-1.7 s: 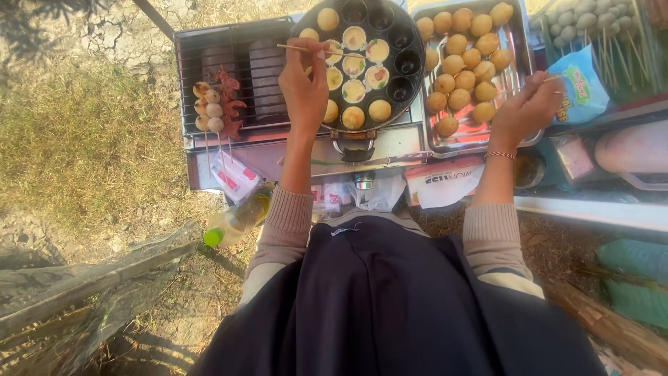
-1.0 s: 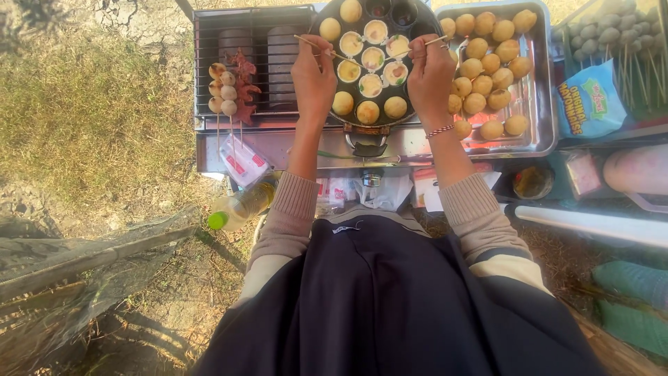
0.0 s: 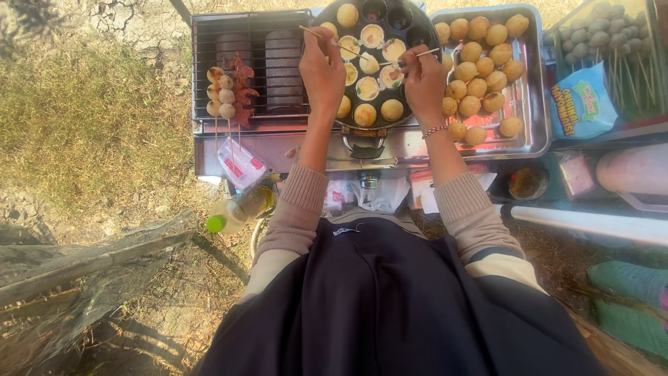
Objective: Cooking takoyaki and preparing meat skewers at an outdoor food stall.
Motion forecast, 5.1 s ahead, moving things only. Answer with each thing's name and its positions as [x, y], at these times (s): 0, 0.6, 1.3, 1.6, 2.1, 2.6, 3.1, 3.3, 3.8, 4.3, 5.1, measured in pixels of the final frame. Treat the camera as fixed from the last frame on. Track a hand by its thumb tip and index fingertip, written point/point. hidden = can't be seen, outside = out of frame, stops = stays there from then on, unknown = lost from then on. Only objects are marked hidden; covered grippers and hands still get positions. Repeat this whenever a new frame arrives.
thin bamboo skewer: [334, 43] [335, 60] [320, 75] [317, 79] [328, 78] [341, 80] [341, 84] [345, 84] [387, 51] [329, 71] [307, 64]
thin bamboo skewer: [409, 57] [416, 88] [406, 83] [421, 79] [408, 91] [422, 115] [422, 103] [413, 101] [405, 37] [413, 47] [392, 66]
left hand: [333, 38]/[328, 35] [332, 54]/[328, 51] [321, 71]/[317, 68] [317, 74]/[311, 70] [327, 72]/[321, 68] [341, 75]/[336, 72] [342, 79]/[338, 77] [349, 81]/[347, 78] [393, 63]/[392, 59] [330, 45]/[316, 22] [313, 60]/[306, 60]
right hand: [407, 49]/[404, 57] [426, 83]/[416, 82] [406, 73]/[406, 79] [421, 70]/[415, 77] [411, 83]/[406, 89] [432, 116]/[419, 116] [428, 98]/[422, 101] [418, 93]/[414, 100] [402, 26]/[395, 39] [417, 34]/[408, 48] [401, 53]/[395, 63]

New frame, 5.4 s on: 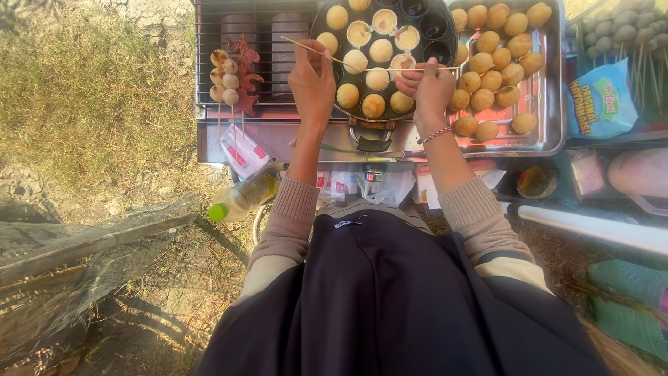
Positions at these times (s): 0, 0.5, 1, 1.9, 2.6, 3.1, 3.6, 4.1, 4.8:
thin bamboo skewer: [322, 53] [364, 58] [340, 48] [312, 20] [327, 26] [334, 27] [333, 14] [335, 7] [331, 2]
thin bamboo skewer: [412, 69] [422, 78] [417, 69] [402, 41] [398, 39] [391, 35] [405, 18] [408, 13] [413, 35]
takoyaki ball: [358, 33] [358, 33] [358, 33] [350, 40] [345, 32] [344, 31] [345, 24] stops
takoyaki ball: [384, 22] [384, 22] [384, 22] [384, 22] [384, 22] [384, 22] [359, 19] [359, 19] [365, 9]
takoyaki ball: [407, 38] [407, 38] [407, 38] [407, 38] [407, 38] [407, 38] [407, 38] [407, 38] [376, 27]
left hand: [327, 50]/[320, 46] [348, 54]/[344, 49] [331, 39]/[324, 33] [317, 17]/[311, 15] [329, 24]/[323, 18] [338, 31]/[334, 28] [332, 8]/[327, 6] [332, 1]/outside outside
right hand: [434, 56]/[417, 65] [419, 71]/[412, 74] [414, 62]/[405, 65] [413, 28]/[403, 40] [411, 32]/[403, 38] [403, 28]/[395, 34] [413, 5]/[411, 19] [422, 0]/[415, 11] [433, 25]/[418, 31]

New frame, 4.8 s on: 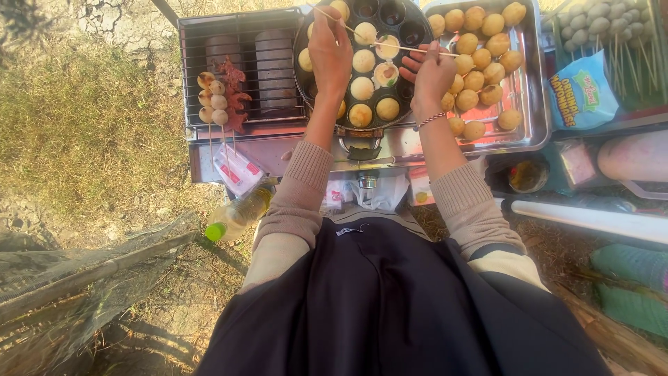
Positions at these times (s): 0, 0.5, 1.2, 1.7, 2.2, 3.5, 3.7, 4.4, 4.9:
thin bamboo skewer: [339, 23] [357, 31] [369, 29] [341, 19] [356, 27] [349, 42] [352, 45] [367, 47] [365, 43]
thin bamboo skewer: [417, 50] [428, 65] [428, 47] [434, 46] [436, 38] [441, 74] [461, 72] [446, 75] [443, 79]
takoyaki ball: [385, 74] [385, 74] [385, 74] [385, 74] [385, 74] [405, 72] [407, 70] [403, 70] [397, 70]
left hand: [339, 20]/[334, 16] [351, 25]/[348, 19] [365, 29]/[363, 25] [351, 19]/[347, 14] [361, 27]/[357, 21] [355, 39]/[350, 34] [357, 43]/[352, 36] [371, 43]/[366, 36] [375, 43]/[368, 35]
right hand: [437, 40]/[422, 47] [443, 58]/[427, 60] [434, 39]/[426, 43] [450, 33]/[443, 41] [453, 28]/[443, 36] [449, 65]/[444, 74] [479, 61]/[464, 68] [453, 68]/[446, 73] [459, 72]/[448, 77]

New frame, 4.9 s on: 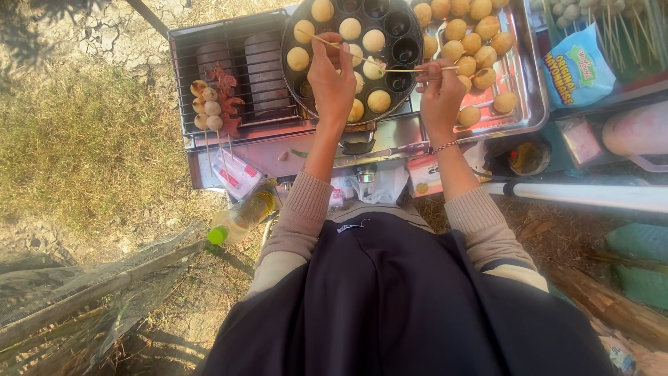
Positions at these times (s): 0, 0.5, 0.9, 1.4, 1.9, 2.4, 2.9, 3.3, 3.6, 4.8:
thin bamboo skewer: [336, 47] [342, 59] [345, 60] [324, 60] [315, 85] [290, 94] [266, 103] [261, 101] [242, 77] [244, 69]
thin bamboo skewer: [420, 70] [422, 94] [426, 87] [442, 90] [445, 92] [421, 100] [385, 103] [370, 94] [341, 51] [381, 13]
left hand: [346, 45]/[337, 38] [346, 56]/[341, 49] [351, 57]/[346, 50] [331, 56]/[326, 52] [327, 84]/[323, 78] [299, 90]/[295, 83] [276, 99]/[272, 95] [268, 97]/[265, 93] [247, 72]/[243, 71] [248, 67]/[241, 65]
right hand: [433, 60]/[424, 67] [445, 92]/[430, 93] [443, 88]/[431, 90] [462, 79]/[451, 89] [468, 82]/[453, 93] [434, 93]/[424, 99] [399, 92]/[392, 102] [386, 84]/[378, 93] [355, 44]/[349, 48] [377, 7]/[369, 7]

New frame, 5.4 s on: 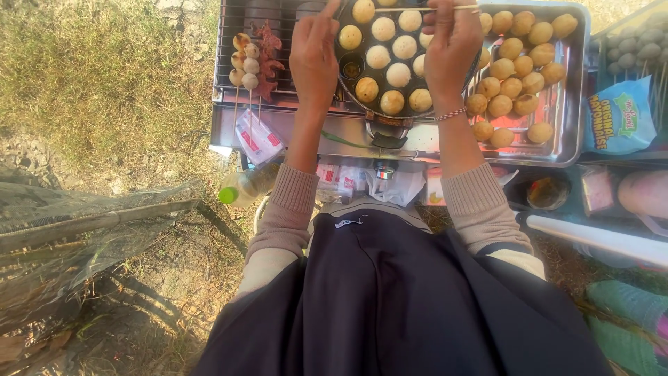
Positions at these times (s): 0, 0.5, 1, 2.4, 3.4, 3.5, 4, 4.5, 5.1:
thin bamboo skewer: [339, 10] [455, 38] [520, 72] [566, 124] [418, 125] stops
thin bamboo skewer: [426, 8] [468, 42] [520, 77] [572, 123] [418, 129] stops
left hand: [327, 32]/[334, 2] [396, 44]/[389, 56] outside [448, 138]/[447, 137] [486, 183]/[477, 196] [481, 189]/[487, 191] [515, 221]/[532, 230] [462, 261]/[463, 269] [503, 319]/[477, 333]
right hand: outside/[433, 5] [488, 36]/[475, 35] [575, 86]/[560, 81] [614, 131]/[604, 137] [515, 188]/[545, 167] [526, 194]/[549, 179] [518, 244]/[525, 225] [468, 290]/[451, 298] [482, 341]/[455, 345]

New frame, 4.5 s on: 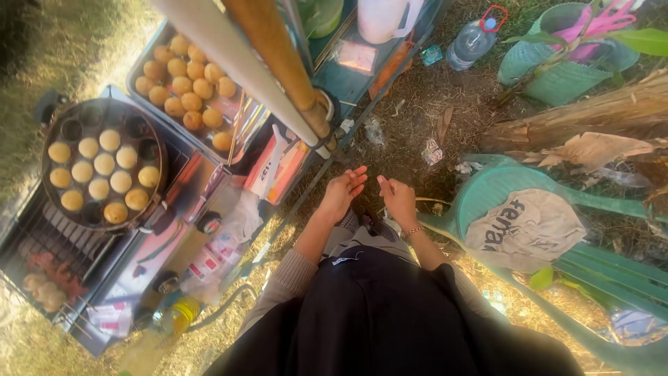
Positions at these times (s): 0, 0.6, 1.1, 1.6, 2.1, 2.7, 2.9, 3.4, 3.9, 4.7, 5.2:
pinkish-brown wiping cloth: hidden hidden hidden outside outside outside outside [546, 14] [539, 53] [482, 87] outside
left hand: [349, 170]/[358, 173] [411, 163]/[413, 193] [473, 74]/[473, 64] outside outside outside outside [539, 31]/[543, 29] [555, 99]/[546, 95] [495, 104]/[492, 100] [470, 46]/[445, 60]
right hand: [379, 177]/[383, 195] [442, 188]/[440, 213] [488, 77]/[487, 72] outside outside outside outside outside [542, 43]/[535, 34] [488, 60]/[484, 75] outside

